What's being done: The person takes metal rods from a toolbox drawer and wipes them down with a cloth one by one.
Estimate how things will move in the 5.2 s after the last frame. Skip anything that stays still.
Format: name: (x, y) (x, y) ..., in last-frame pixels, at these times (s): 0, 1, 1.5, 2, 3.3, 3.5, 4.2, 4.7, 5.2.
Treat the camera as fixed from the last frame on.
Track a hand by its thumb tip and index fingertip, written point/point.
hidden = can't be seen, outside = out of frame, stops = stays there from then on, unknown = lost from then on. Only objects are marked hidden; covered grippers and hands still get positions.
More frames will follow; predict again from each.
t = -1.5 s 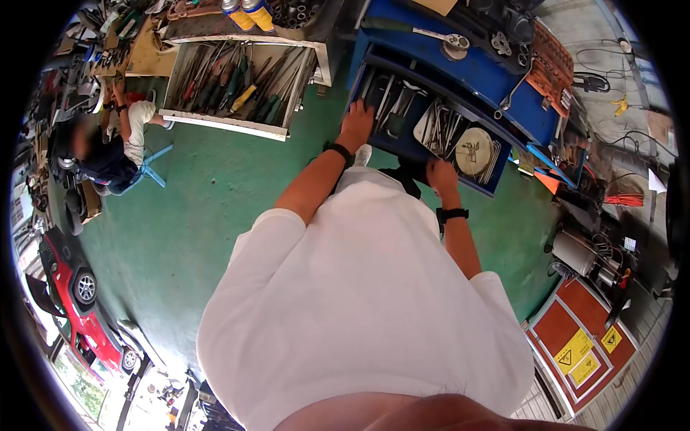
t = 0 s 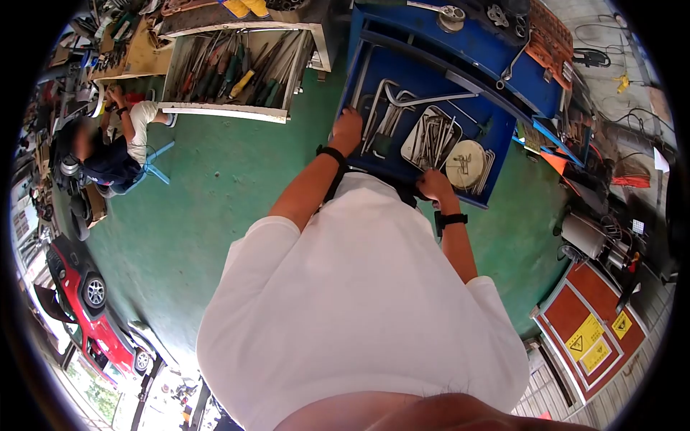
large silver hex key: (360, 82) (364, 86) (371, 110) (381, 194) (390, 331) (419, 332) (419, 310) (440, 338) (454, 317)
maroon cloth: (410, 191) (423, 194) (428, 193) (422, 200) (429, 382) (442, 391) (457, 356) (491, 386) (498, 351)
blue toolbox drawer: (424, 127) (439, 140) stops
left hand: (353, 127)/(347, 106) (365, 120)/(355, 116) (377, 132)/(366, 151) (389, 230)/(377, 233) (423, 309)/(421, 314) (418, 313)/(415, 316) (400, 294)/(391, 289) (398, 322)/(393, 320) (421, 310)/(419, 307)
right hand: (419, 183)/(420, 183) (421, 184)/(418, 179) (424, 183)/(425, 180) (435, 204)/(441, 186) (431, 389)/(435, 375) (460, 396)/(445, 389) (451, 352)/(443, 366) (492, 374)/(489, 404) (521, 344)/(476, 356)

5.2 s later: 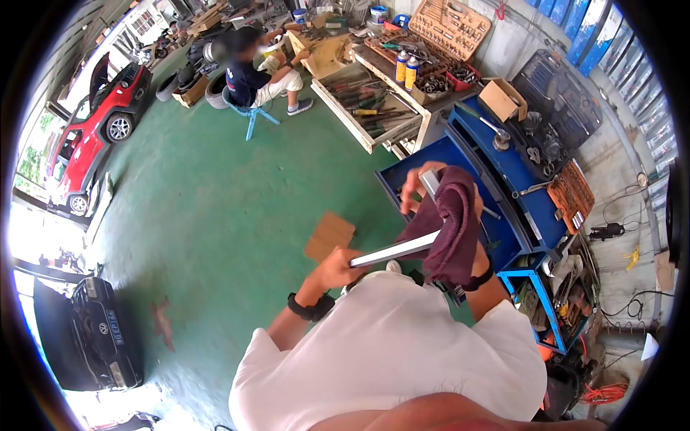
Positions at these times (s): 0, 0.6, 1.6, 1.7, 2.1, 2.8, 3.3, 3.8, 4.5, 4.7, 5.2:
large silver hex key: (404, 249) (383, 227) (384, 231) (388, 231) (385, 242) (378, 247) (407, 223) (375, 228) (395, 265) (413, 255) (436, 250)
maroon cloth: (450, 226) (429, 199) (431, 209) (436, 208) (447, 238) (416, 217) (407, 223) (372, 231) (411, 273) (437, 267) (475, 269)
left hand: (368, 266)/(367, 266) (335, 243)/(332, 240) (347, 236)/(343, 238) (351, 235)/(347, 237) (346, 242)/(344, 241) (380, 256)/(366, 263) (386, 265)/(382, 262) (364, 232)/(360, 206) (400, 297)/(416, 255) (408, 271)/(408, 238) (424, 258)/(425, 227)
right hand: (476, 184)/(430, 169) (423, 211)/(442, 181) (427, 192)/(444, 183) (433, 188)/(453, 180) (461, 229)/(449, 215) (429, 207)/(434, 198) (413, 213)/(411, 188) (372, 232)/(374, 220) (409, 284)/(401, 259) (431, 282)/(427, 258) (469, 279)/(473, 261)

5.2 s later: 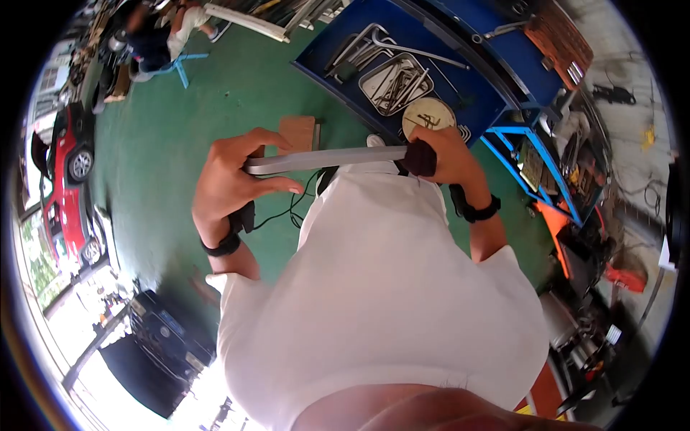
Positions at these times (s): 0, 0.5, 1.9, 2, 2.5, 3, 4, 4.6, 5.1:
large silver hex key: (334, 157) (370, 150) (297, 55) (299, 45) (281, 49) (267, 58) (278, 52) (288, 49) (279, 24)
maroon cloth: (419, 158) (431, 161) (327, 56) (295, 51) (307, 5) (330, 24) (334, 83) (328, 57) (312, 22)
left hand: (300, 188)/(284, 147) (336, 164)/(327, 147) (250, 86)/(250, 84) (255, 83)/(253, 85) (257, 84)/(245, 88) (240, 58)/(229, 71) (242, 33)/(242, 30) (273, 41)/(264, 39) (268, 25)/(264, 24)
right hand: (414, 173)/(412, 148) (425, 163)/(433, 147) (326, 64)/(328, 42) (296, 61)/(298, 35) outside (313, 31)/(337, 21) (314, 64)/(330, 82) (316, 65)/(329, 44) (303, 27)/(298, 13)

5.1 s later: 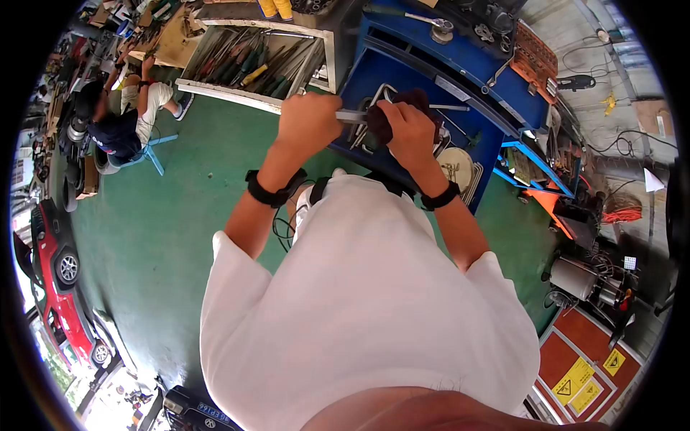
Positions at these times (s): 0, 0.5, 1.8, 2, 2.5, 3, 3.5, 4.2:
large silver hex key: (354, 116) (390, 39) (439, 66) (458, 80) (486, 138) (471, 101) (465, 147) (472, 142)
maroon cloth: (397, 116) (404, 86) (399, 100) (440, 97) (497, 118) (416, 115) (487, 136) (396, 163)
left hand: (337, 117)/(332, 114) (365, 138)/(347, 111) (373, 143)/(363, 110) (406, 161)/(396, 143) (384, 165)/(376, 175) (385, 139)/(357, 124) (388, 179)/(371, 174) (380, 189)/(364, 207)
right hand: (382, 120)/(381, 105) (383, 88)/(398, 68) (380, 95)/(430, 68) (431, 85)/(511, 71) (544, 145)/(576, 83) (457, 108)/(425, 72) (533, 134)/(528, 99) (414, 196)/(398, 162)

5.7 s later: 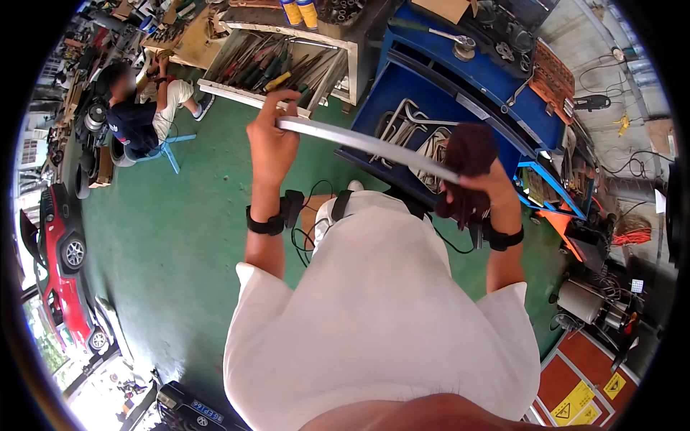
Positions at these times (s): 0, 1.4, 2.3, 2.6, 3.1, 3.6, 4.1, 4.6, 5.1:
large silver hex key: (367, 144) (470, 134) (341, 178) (358, 179) (356, 165) (342, 154) (292, 138) (310, 143) (294, 183)
maroon cloth: (469, 170) (430, 144) (394, 175) (419, 162) (432, 158) (418, 197) (396, 203) (393, 195) (388, 175)
left hand: (297, 107)/(295, 97) (363, 117)/(394, 130) (348, 211)/(351, 194) (323, 228)/(346, 207) (204, 221)/(289, 204) (221, 77)/(247, 102) (191, 96)/(250, 60) (254, 80)/(264, 95) (253, 224)/(272, 206)
right hand: (463, 183)/(446, 143) (414, 141)/(417, 125) (386, 172)/(386, 156) (408, 165)/(412, 140) (415, 173)/(408, 163) (400, 238)/(400, 218) (397, 208)/(392, 202) (396, 188)/(394, 187) (388, 196)/(370, 162)

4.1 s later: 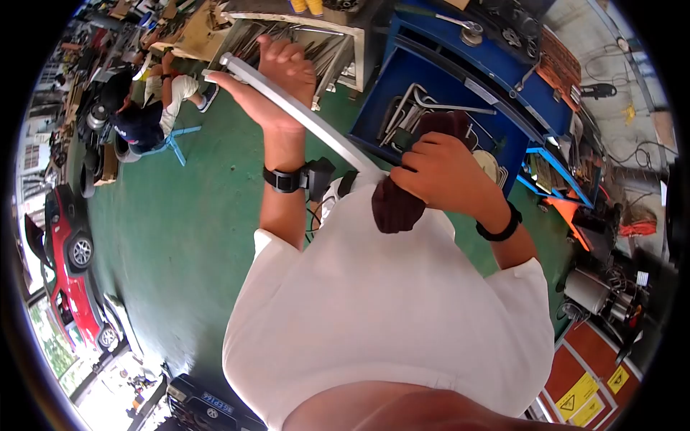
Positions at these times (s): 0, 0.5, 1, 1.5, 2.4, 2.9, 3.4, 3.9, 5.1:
large silver hex key: (307, 119) (324, 124) (310, 163) (319, 167) (323, 230) (311, 126) (322, 134) (337, 146) (316, 136)
maroon cloth: (412, 183) (408, 176) (402, 156) (386, 152) (378, 162) (424, 86) (401, 146) (406, 176) (379, 152)
left hand: (202, 80)/(262, 42) (266, 63)/(277, 78) (276, 198)/(291, 184) (299, 199)/(297, 193) (335, 296)/(311, 260) (192, 159)/(233, 157) (203, 127)/(239, 137) (244, 97)/(264, 126) (334, 114)/(330, 138)
right hand: (413, 188)/(408, 182) (411, 169)/(409, 168) (401, 177)/(383, 144) (393, 176)/(346, 141) (376, 139)/(365, 151) (400, 96)/(403, 72) (420, 111)/(386, 163) (427, 160)/(383, 174) (378, 181)/(368, 118)

